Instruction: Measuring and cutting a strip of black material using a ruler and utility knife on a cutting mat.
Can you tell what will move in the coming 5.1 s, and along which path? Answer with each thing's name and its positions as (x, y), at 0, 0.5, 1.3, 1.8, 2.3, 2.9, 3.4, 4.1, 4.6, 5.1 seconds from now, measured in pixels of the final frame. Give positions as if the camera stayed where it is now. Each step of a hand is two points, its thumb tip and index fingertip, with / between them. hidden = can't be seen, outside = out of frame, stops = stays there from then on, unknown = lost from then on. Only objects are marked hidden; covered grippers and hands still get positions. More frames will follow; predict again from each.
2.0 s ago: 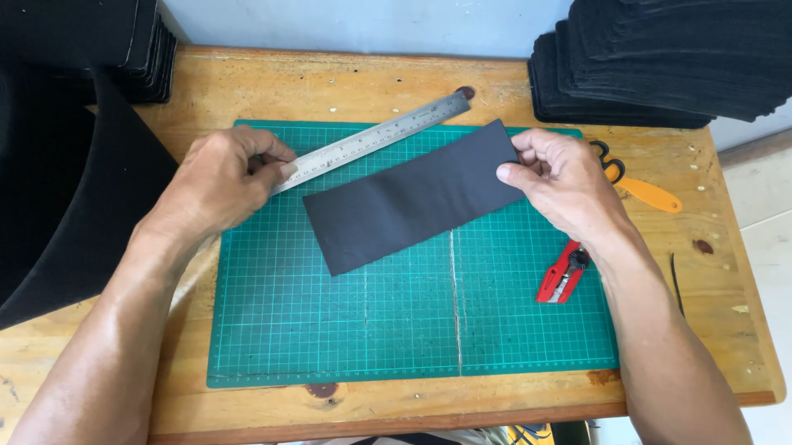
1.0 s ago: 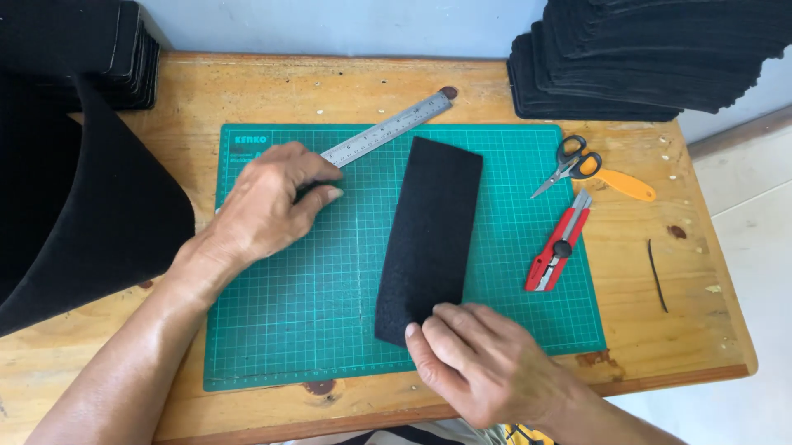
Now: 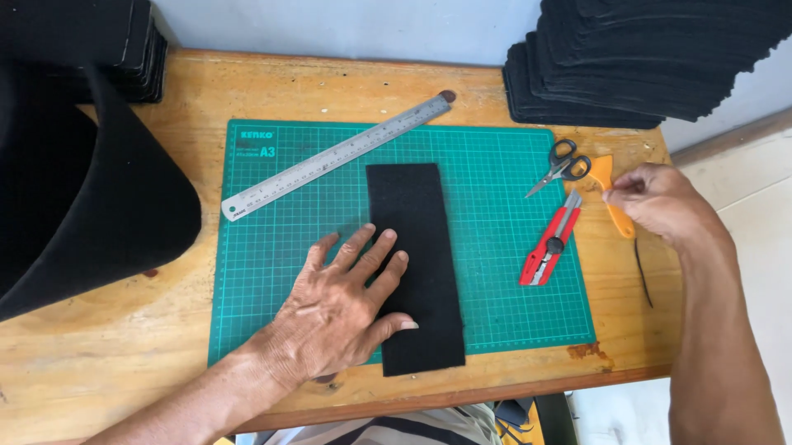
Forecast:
black rectangular strip of material: (416, 266) (427, 254) (468, 256) (468, 253) (459, 241) (513, 238) (490, 250) (472, 241) stops
orange plastic scraper: (613, 198) (615, 198) (534, 229) (481, 340) (480, 352) (629, 316) (569, 242) (500, 247) (492, 187) (482, 221)
left hand: (412, 322)/(402, 256) (422, 306)/(415, 242) (458, 316)/(458, 254) (386, 204)/(380, 164) (323, 177)/(325, 150) (309, 156)/(315, 134) (461, 339)/(481, 291) (484, 355)/(483, 294) (489, 350)/(485, 287) (487, 347)/(484, 284)
right hand: (606, 196)/(612, 191) (605, 197)/(608, 186) (556, 257)/(533, 218) (491, 350)/(478, 305) (515, 334)/(485, 310) (601, 283)/(608, 281) (572, 272)/(571, 231) (510, 270)/(500, 250) (500, 206)/(490, 188) (498, 241)/(477, 223)

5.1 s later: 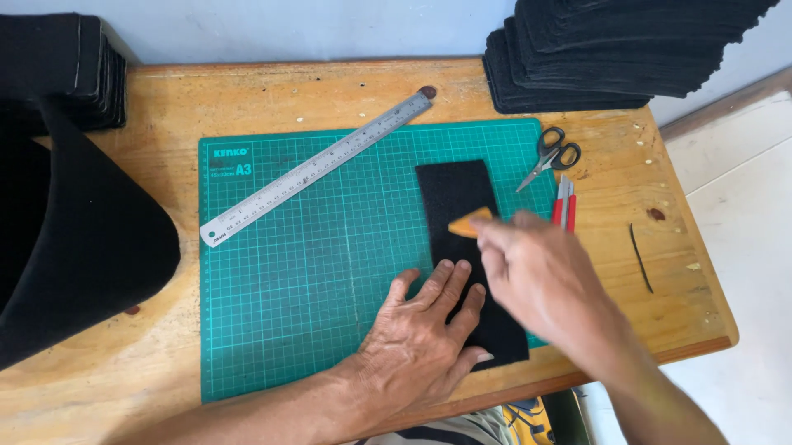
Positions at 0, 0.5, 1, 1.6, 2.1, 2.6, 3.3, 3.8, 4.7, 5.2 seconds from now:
black rectangular strip of material: (467, 256) (467, 256) (467, 256) (467, 256) (467, 256) (467, 256) (467, 256) (467, 256) (434, 226) (420, 225)
orange plastic scraper: (471, 224) (451, 167) (464, 255) (432, 170) (429, 194) (471, 256) (484, 235) (470, 152) (617, 171) (594, 179)
left hand: (488, 352)/(479, 287) (486, 353)/(480, 286) (486, 356)/(474, 289) (487, 355)/(469, 299) (488, 350)/(466, 300) (486, 353)/(466, 297) (485, 357)/(467, 298) (489, 354)/(469, 299) (419, 248)/(401, 196) (430, 306)/(386, 236)
right hand: (491, 241)/(468, 223) (452, 179)/(454, 183) (476, 279)/(461, 253) (448, 179)/(430, 170) (442, 212)/(420, 193) (484, 287)/(466, 252) (499, 260)/(477, 230) (483, 163)/(467, 147) (624, 178)/(627, 175) (603, 187)/(598, 183)

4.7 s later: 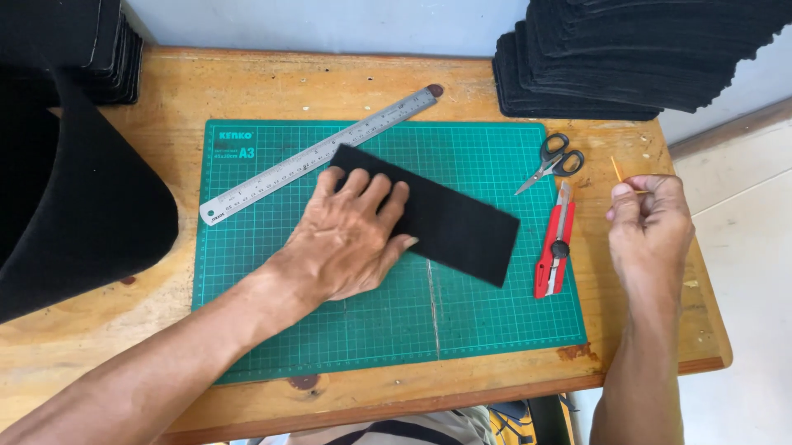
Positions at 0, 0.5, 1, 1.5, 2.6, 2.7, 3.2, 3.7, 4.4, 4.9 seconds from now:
black rectangular strip of material: (427, 216) (410, 214) (427, 241) stops
orange plastic scraper: (620, 179) (595, 186) (489, 268) (474, 231) (445, 226) (441, 266) (429, 241) (422, 184) (475, 180) (472, 264)
left hand: (413, 240)/(400, 188) (418, 297)/(382, 225) (466, 378)/(465, 303) (465, 387)/(464, 300) (464, 393)/(464, 300) (471, 394)/(462, 303) (461, 389)/(462, 300) (466, 398)/(466, 313) (473, 392)/(468, 300) (468, 392)/(467, 300)
right hand: (626, 186)/(629, 184) (604, 194)/(599, 190) (496, 290)/(487, 270) (487, 248)/(474, 237) (461, 246)/(451, 245) (449, 294)/(440, 265) (441, 262)/(421, 249) (442, 190)/(437, 201) (489, 202)/(476, 185) (486, 292)/(469, 263)

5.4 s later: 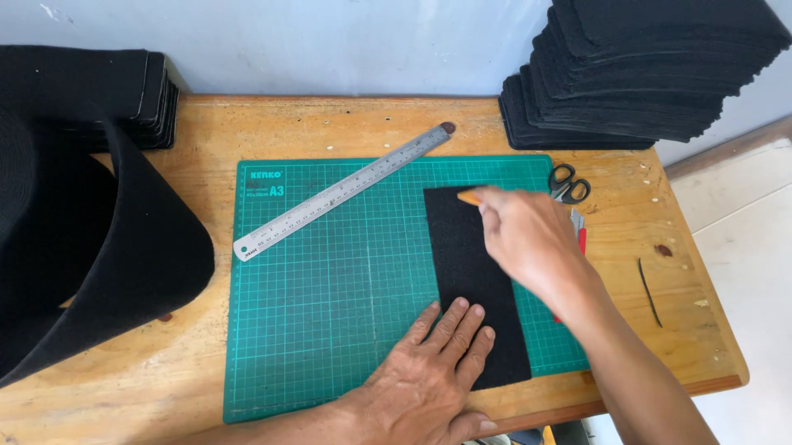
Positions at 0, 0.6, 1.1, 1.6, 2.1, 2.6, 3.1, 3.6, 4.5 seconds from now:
black rectangular strip of material: (474, 282) (474, 282) (474, 282) (474, 282) (474, 282) (474, 282) (474, 282) (502, 283) (296, 141)
orange plastic scraper: (470, 198) (443, 173) (451, 236) (459, 287) (425, 186) (435, 204) (473, 227) (524, 165) (628, 171)
left hand: (497, 424)/(490, 332) (495, 420)/(491, 331) (492, 420)/(490, 328) (488, 422)/(492, 328) (488, 420)/(489, 330) (492, 419)/(489, 331) (496, 427)/(490, 334) (494, 367)/(488, 340) (276, 149)/(241, 135)
right hand: (493, 207)/(473, 202) (461, 180)/(448, 173) (465, 260)/(448, 231) (478, 315)/(452, 286) (447, 188)/(432, 188) (446, 219)/(433, 204) (483, 247)/(470, 229) (542, 186)/(525, 191) (622, 182)/(625, 163)

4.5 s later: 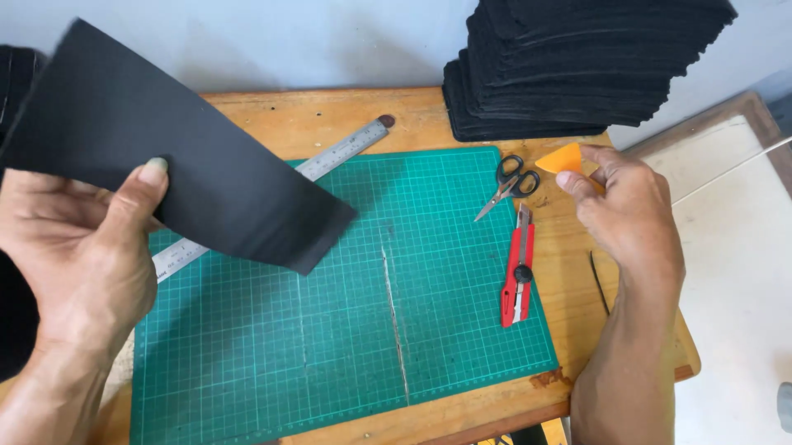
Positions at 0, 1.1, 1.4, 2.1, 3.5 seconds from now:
black rectangular strip of material: (179, 155) (233, 215) (272, 255) (251, 255) (226, 318)
orange plastic scraper: (569, 164) (546, 213) stops
black-handled scissors: (507, 187) (507, 187) (500, 190) (503, 199) (366, 199)
left hand: (155, 165)/(107, 152) (196, 175)/(180, 164) (263, 227)/(226, 186) (239, 228)/(218, 213) (273, 248)/(254, 191)
right hand: (567, 175)/(571, 154) (528, 256)/(499, 236) (527, 206)/(490, 162) (517, 192)/(494, 179) (372, 239)/(389, 186)

